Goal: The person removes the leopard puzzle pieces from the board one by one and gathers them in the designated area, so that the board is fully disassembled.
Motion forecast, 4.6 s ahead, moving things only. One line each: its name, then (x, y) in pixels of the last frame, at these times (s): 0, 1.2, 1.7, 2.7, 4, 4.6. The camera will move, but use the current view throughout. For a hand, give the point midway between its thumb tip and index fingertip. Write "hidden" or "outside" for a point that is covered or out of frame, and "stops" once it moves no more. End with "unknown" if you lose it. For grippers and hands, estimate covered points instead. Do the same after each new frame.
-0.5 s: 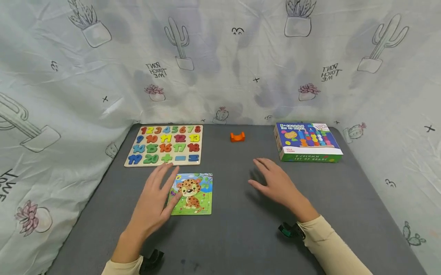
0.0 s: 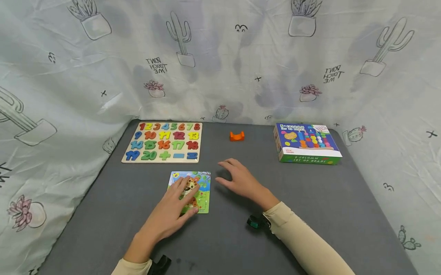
right hand: (215, 173) (201, 183) stops

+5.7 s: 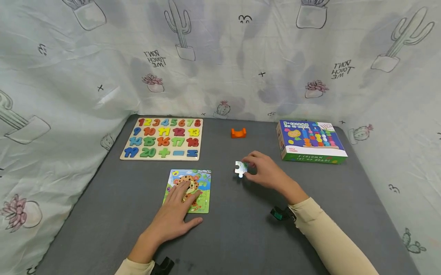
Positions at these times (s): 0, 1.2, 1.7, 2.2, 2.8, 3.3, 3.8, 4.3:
blue-green tree corner jigsaw piece: (240, 168) (264, 173) stops
right hand: (240, 170) (265, 174) (253, 169) (216, 174) (193, 184) (193, 185) (192, 180) (190, 177)

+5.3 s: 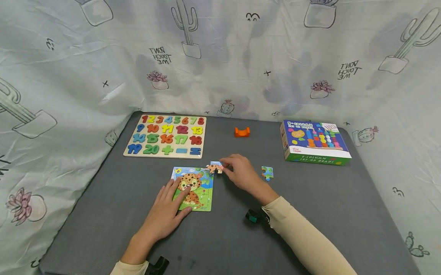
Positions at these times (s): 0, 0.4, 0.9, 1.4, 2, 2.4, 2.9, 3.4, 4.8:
leopard forehead and sky jigsaw piece: (215, 167) (233, 164) (240, 168) stops
right hand: (218, 166) (236, 164) (244, 168) (245, 169) (245, 170) (240, 166) (211, 168) (182, 184) (183, 180)

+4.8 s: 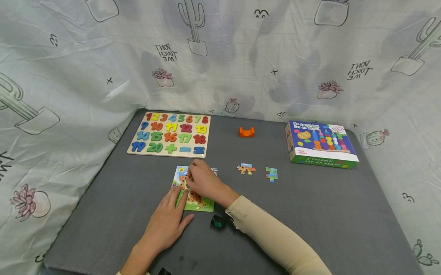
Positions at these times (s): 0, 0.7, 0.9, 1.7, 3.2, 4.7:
bee and leopard ear jigsaw piece: (183, 173) (183, 173) (182, 172) (188, 169) (225, 165) (226, 164)
right hand: (186, 180) (183, 173) (182, 171) (188, 167) (225, 163) (204, 183)

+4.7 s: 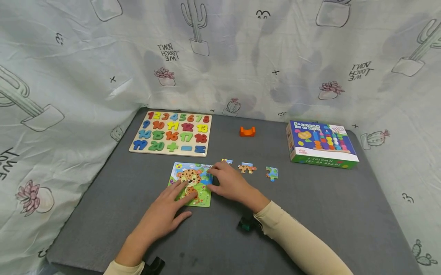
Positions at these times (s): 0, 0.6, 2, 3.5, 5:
grass and leopard tail jigsaw piece: (204, 182) (204, 182) (205, 182) (273, 189) (272, 192)
right hand: (205, 181) (203, 188) (207, 182) (275, 192) (256, 185)

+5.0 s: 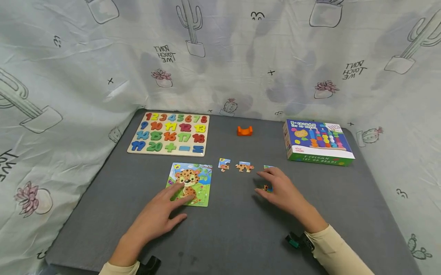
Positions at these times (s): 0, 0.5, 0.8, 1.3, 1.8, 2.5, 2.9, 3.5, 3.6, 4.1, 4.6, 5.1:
leopard face jigsaw piece: (189, 182) (189, 182) (189, 182) (189, 182) (187, 180) (187, 180) (189, 180) (223, 182) (230, 181) (243, 183) (243, 183) hidden
left hand: (186, 209) (178, 208) stops
right hand: (253, 184) (204, 181) (191, 186) (191, 186) (188, 181) (191, 181) (192, 180) (225, 181) (232, 180) (247, 182) (245, 183) (224, 176)

